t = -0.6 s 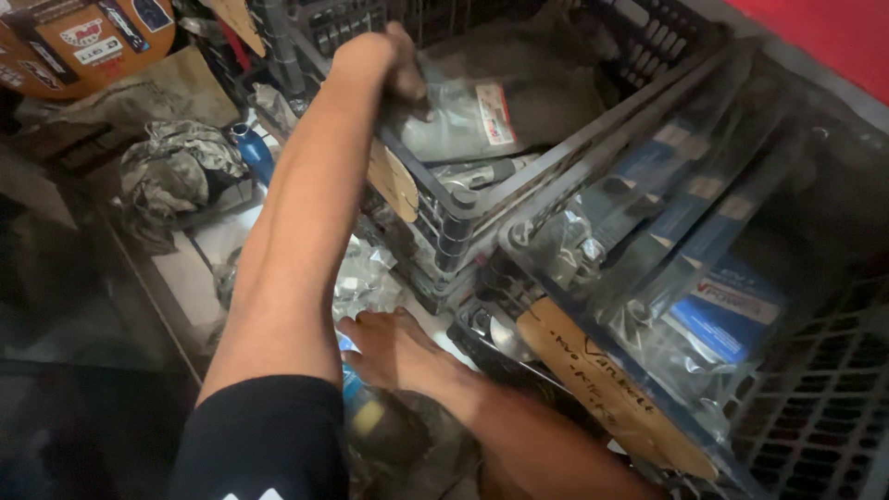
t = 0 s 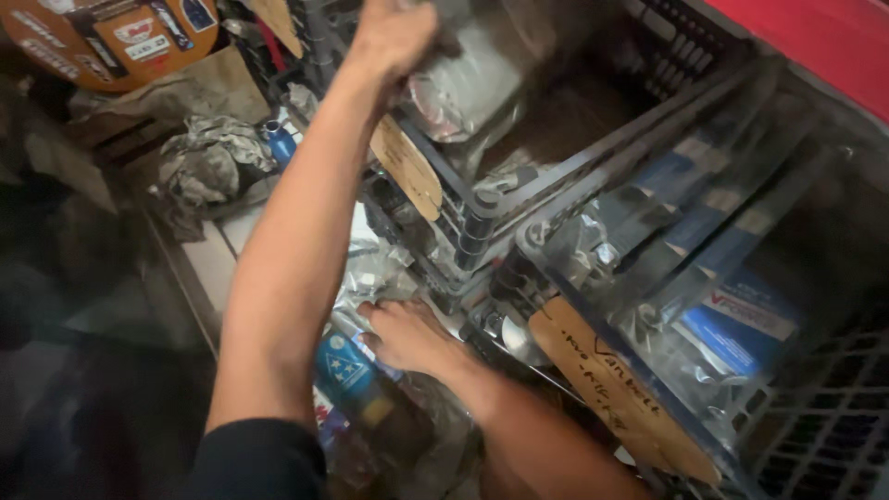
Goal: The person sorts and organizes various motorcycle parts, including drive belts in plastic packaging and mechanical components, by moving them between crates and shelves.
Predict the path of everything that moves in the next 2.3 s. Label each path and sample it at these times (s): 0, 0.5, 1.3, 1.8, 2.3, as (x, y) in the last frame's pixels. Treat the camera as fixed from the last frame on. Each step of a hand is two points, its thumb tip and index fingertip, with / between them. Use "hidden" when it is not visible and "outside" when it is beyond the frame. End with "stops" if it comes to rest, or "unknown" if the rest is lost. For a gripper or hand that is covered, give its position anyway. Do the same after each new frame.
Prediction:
clear plastic drive belt package with red and white label: (486, 56) (287, 158) (337, 331) (341, 346) (342, 341)
left hand: (445, 45)/(440, 42) (213, 223)/(217, 166) (324, 383)/(319, 367) (301, 304)/(286, 299) (442, 107)/(445, 71)
right hand: (363, 340)/(362, 312) (344, 334)/(341, 319) (368, 336)/(361, 321) (362, 349)/(363, 337) (354, 354)/(350, 338)

